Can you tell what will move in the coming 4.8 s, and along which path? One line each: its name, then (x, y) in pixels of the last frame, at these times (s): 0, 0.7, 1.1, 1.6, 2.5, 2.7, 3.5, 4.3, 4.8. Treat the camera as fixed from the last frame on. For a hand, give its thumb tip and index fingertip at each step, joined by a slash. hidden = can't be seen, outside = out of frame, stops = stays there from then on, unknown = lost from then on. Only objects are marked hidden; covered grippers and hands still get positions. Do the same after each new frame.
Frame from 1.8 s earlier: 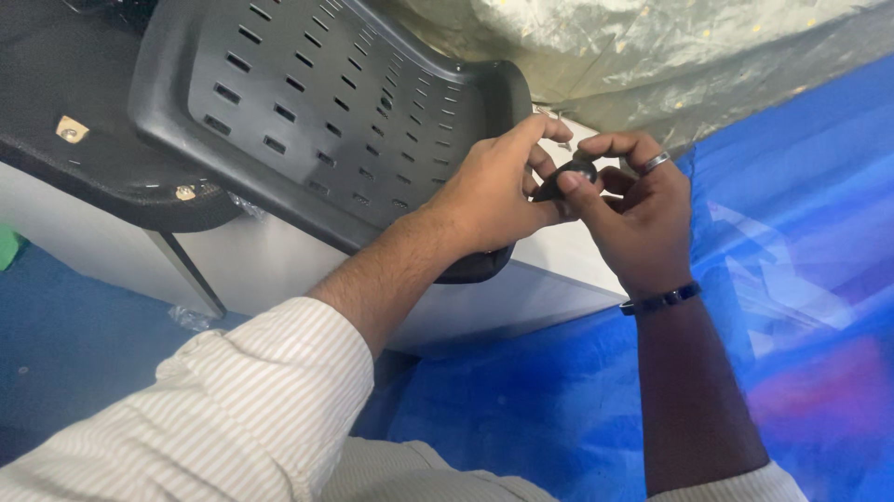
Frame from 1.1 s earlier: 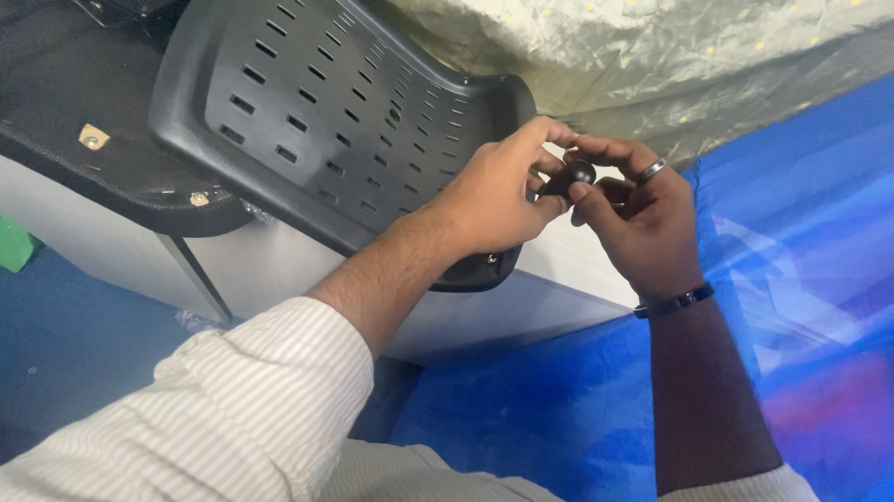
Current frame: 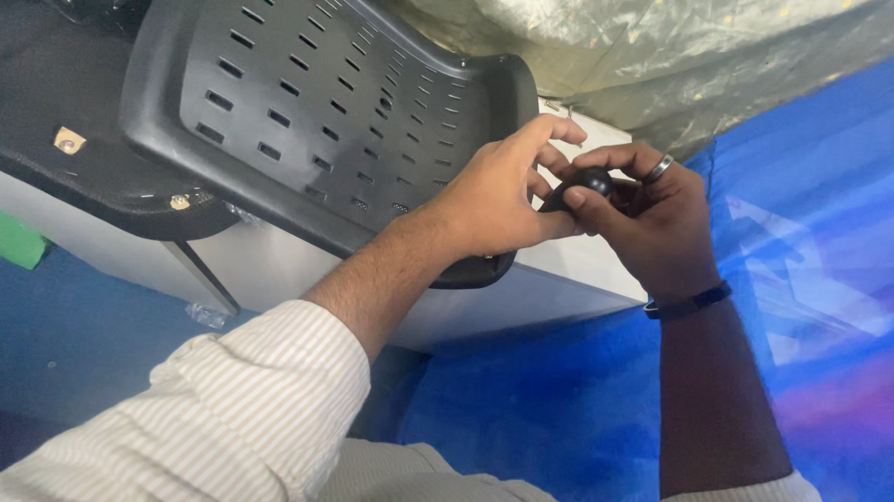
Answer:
black-handled screwdriver: (570, 192) (568, 191) (565, 189) (575, 178) (571, 191) (576, 181) (565, 175) (575, 170) (578, 175)
left hand: (577, 227)/(577, 139) (579, 226)/(571, 134) (575, 222)/(570, 136) (571, 203)/(580, 130) (580, 218)/(580, 127) (578, 208)/(576, 129) (590, 204)/(585, 117) (590, 201)/(576, 131) (585, 209)/(578, 170)
right hand: (577, 196)/(581, 163) (570, 189)/(585, 154) (568, 190)/(594, 154) (588, 183)/(608, 131) (571, 186)/(593, 150) (580, 193)/(586, 157) (580, 175)/(589, 138) (593, 175)/(593, 139) (583, 182)/(600, 155)

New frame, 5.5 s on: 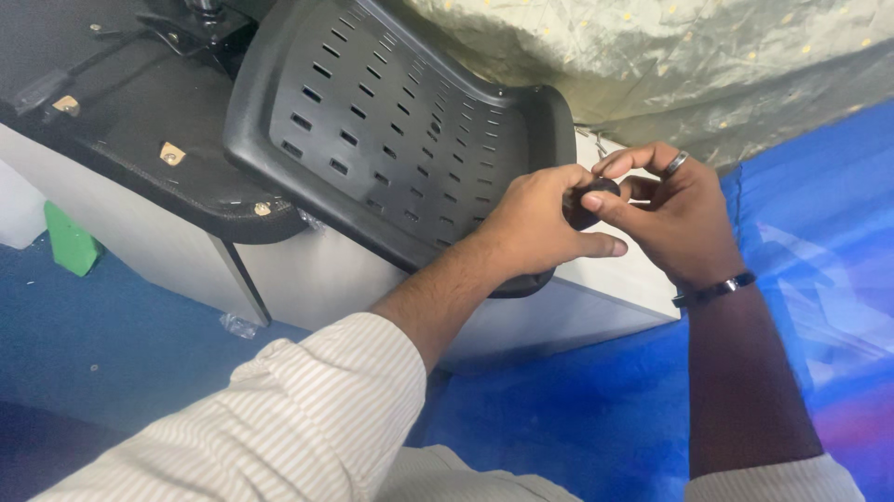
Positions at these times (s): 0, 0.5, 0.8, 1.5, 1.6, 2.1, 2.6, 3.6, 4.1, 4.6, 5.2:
black perforated chair backrest: (412, 134) (412, 134) (412, 134) (412, 134) (412, 134) (412, 134) (412, 134) (412, 134) (418, 147) (443, 164) (453, 198)
black-handled screwdriver: (587, 204) (589, 200) (585, 198) (589, 195) (589, 195) (578, 224) (587, 221) (619, 228) (572, 330) (610, 345) (600, 374)
left hand: (616, 251)/(594, 201) (607, 230)/(586, 183) (605, 227)/(584, 180) (601, 227)/(583, 194) (598, 231)/(580, 199) (545, 279)/(530, 262) (513, 304)/(487, 289) (468, 221)/(449, 217) (311, 76)/(281, 29) (307, 150)/(293, 103) (360, 193)/(328, 118)
right hand: (593, 201)/(607, 176) (585, 209)/(608, 174) (584, 209)/(601, 173) (589, 200)/(594, 173) (585, 200)/(599, 174) (604, 157)/(610, 183) (640, 146)/(617, 172) (677, 144)/(652, 165) (580, 238)/(567, 249) (581, 258)/(597, 258) (602, 295)/(630, 302)

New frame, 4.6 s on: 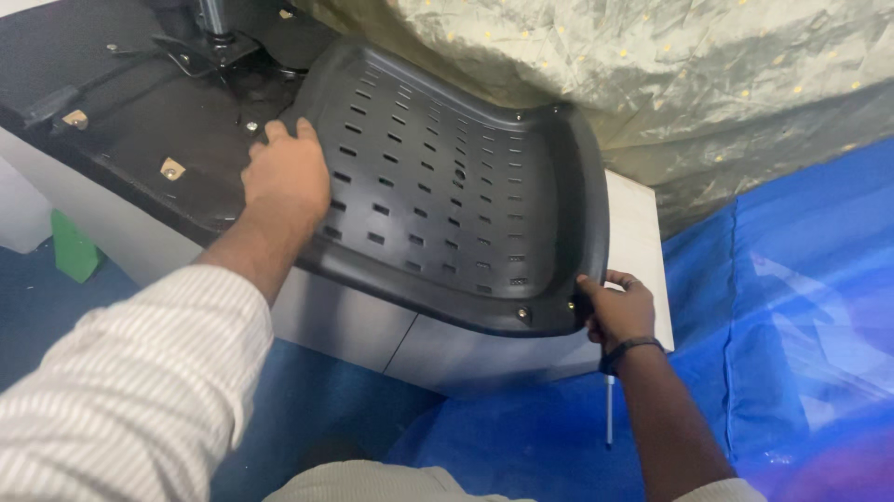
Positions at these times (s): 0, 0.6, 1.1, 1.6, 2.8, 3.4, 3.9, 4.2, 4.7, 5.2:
black perforated chair backrest: (440, 188) (450, 221) (498, 263) (524, 287) (468, 312) (401, 286) (354, 262) (339, 230) (410, 236) (419, 249)
black-handled screwdriver: (609, 365) (599, 394) (519, 466) (537, 484) (648, 398) (601, 291) (607, 357) (528, 400) (584, 371) (600, 390)
left hand: (309, 170)/(296, 124) (360, 212)/(330, 139) (415, 169)/(383, 120) (396, 181)/(356, 145) (301, 332)/(281, 359) (269, 360)/(298, 351) (294, 342)/(301, 336) (351, 330)/(362, 328) (472, 363)/(459, 352) (439, 350)/(438, 295)
right hand: (580, 278)/(596, 278) (601, 314)/(630, 321) (533, 383)/(528, 395) (551, 402)/(551, 415) (609, 340)/(612, 339) (548, 258)/(550, 257) (547, 282)/(565, 306) (499, 307)/(513, 307) (536, 312)/(566, 282) (559, 317)/(580, 305)

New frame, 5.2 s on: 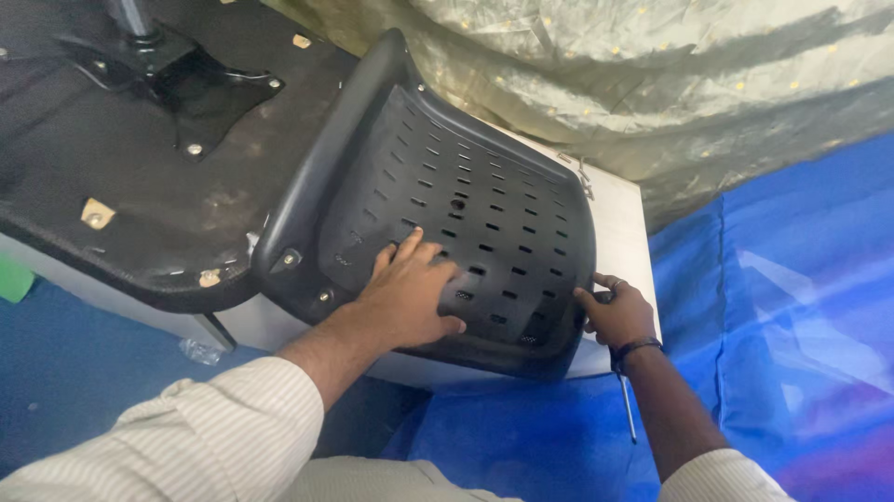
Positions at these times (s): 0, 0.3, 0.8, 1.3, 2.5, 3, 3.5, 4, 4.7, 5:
black perforated chair backrest: (444, 223) (422, 226) (388, 244) (401, 274) (401, 274) (401, 274) (401, 274) (456, 239) (464, 230) (465, 226)
black-handled screwdriver: (619, 365) (624, 380) (604, 267) (565, 228) (591, 247) (541, 248) (474, 248) (426, 257) stops
small metal screw: hidden hidden hidden hidden (571, 232) (494, 239) (426, 251) (389, 264) stops
small metal screw: hidden hidden hidden hidden (468, 235) (402, 262) (331, 293) (328, 277) (338, 276) (336, 276)
left hand: (460, 332)/(455, 273) (469, 324)/(464, 274) (516, 252)/(507, 225) (503, 192)/(508, 188) (470, 246)/(473, 234) (433, 292)/(436, 299) (379, 297)/(361, 300) (390, 271)/(351, 272) (392, 285)/(361, 273) (385, 287)/(362, 278)
right hand: (576, 293)/(595, 279) (585, 282)/(584, 287) (573, 260)/(577, 272) (544, 226)/(548, 232) (567, 235)/(572, 228) (504, 238)/(511, 236) (436, 252)/(444, 241) (400, 267)/(402, 254) (401, 267)/(400, 258) (390, 264)/(409, 261)

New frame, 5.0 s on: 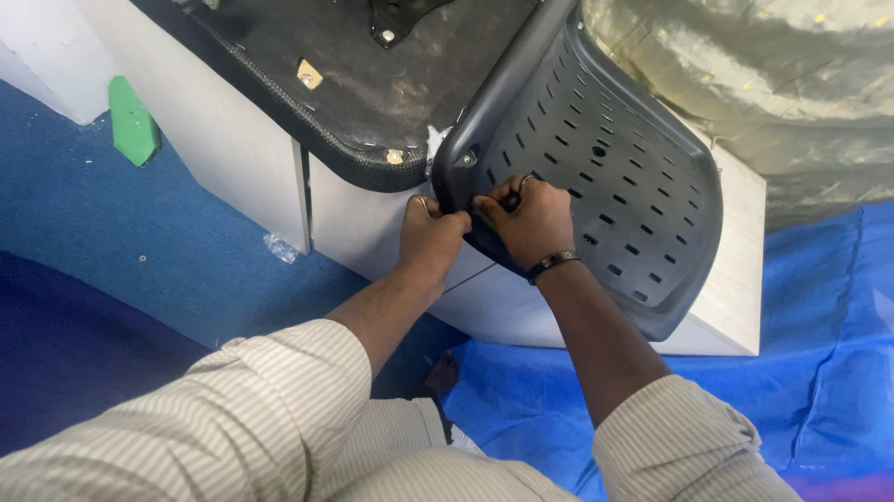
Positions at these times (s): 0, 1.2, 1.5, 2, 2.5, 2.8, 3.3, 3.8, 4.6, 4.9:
black-handled screwdriver: (511, 202) (548, 189) (543, 184) (533, 153) (511, 155) (512, 161) (517, 158) (517, 158) (521, 154) (542, 150)
small metal screw: (423, 202) (498, 170) (478, 168) (455, 172) (437, 181) (435, 184) (439, 170) (442, 169) (438, 172) (470, 148)
left hand: (467, 225)/(446, 212) (479, 147)/(480, 144) (477, 148)/(484, 150) (424, 153)/(441, 170) (426, 147)/(453, 171) (424, 150)/(445, 178) (429, 150)/(442, 178) (427, 148)/(442, 173) (423, 143)/(446, 167) (454, 151)/(463, 164)
right hand: (479, 203)/(496, 205) (502, 171)/(509, 161) (492, 163)/(500, 157) (495, 153)/(503, 136) (476, 165)/(489, 152) (471, 168)/(491, 160) (472, 161)/(494, 168) (470, 160)/(494, 163) (475, 160)/(494, 156) (495, 146)/(511, 144)

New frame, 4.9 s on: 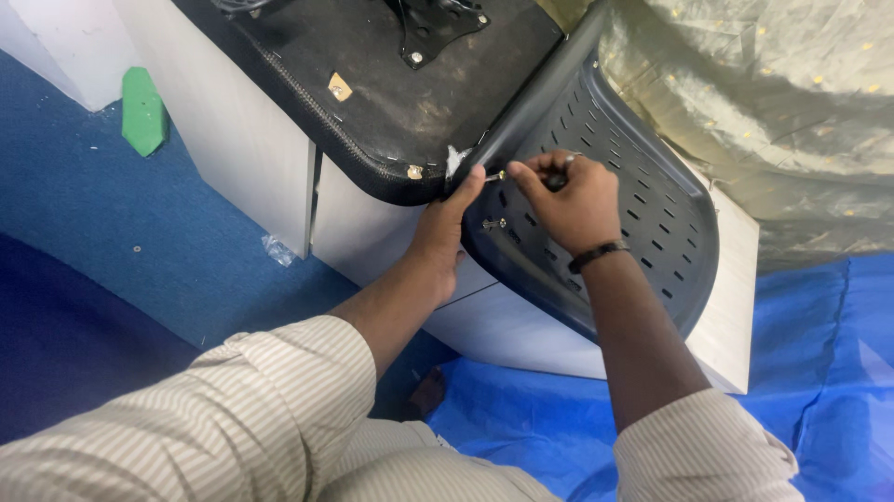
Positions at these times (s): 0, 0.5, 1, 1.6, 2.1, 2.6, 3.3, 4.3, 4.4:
black perforated chair backrest: (594, 195) (599, 208) (605, 188) (610, 180) (614, 183) (612, 181) (619, 175) stops
black-handled screwdriver: (555, 181) (547, 231) (594, 248) (646, 181) (640, 181) (639, 183) (638, 152) (653, 182) (645, 183)
small metal screw: (496, 223) (504, 230) (512, 214) (524, 201) (527, 200) (523, 198) hidden hidden (520, 202)
left hand: (477, 175)/(479, 188) (487, 240)/(486, 228) (482, 237)/(470, 219) (514, 200)/(516, 200) (513, 201)/(518, 202) (512, 204)/(515, 203) (611, 190)/(616, 129) (619, 210)/(613, 209) (635, 219)/(628, 228)
right hand: (513, 174)/(526, 174) (513, 236)/(520, 230) (613, 207)/(629, 182) (694, 154)/(727, 147) (680, 157)/(712, 144) (679, 165)/(710, 154) (682, 99)/(691, 129) (693, 138)/(691, 167) (701, 139)/(697, 159)

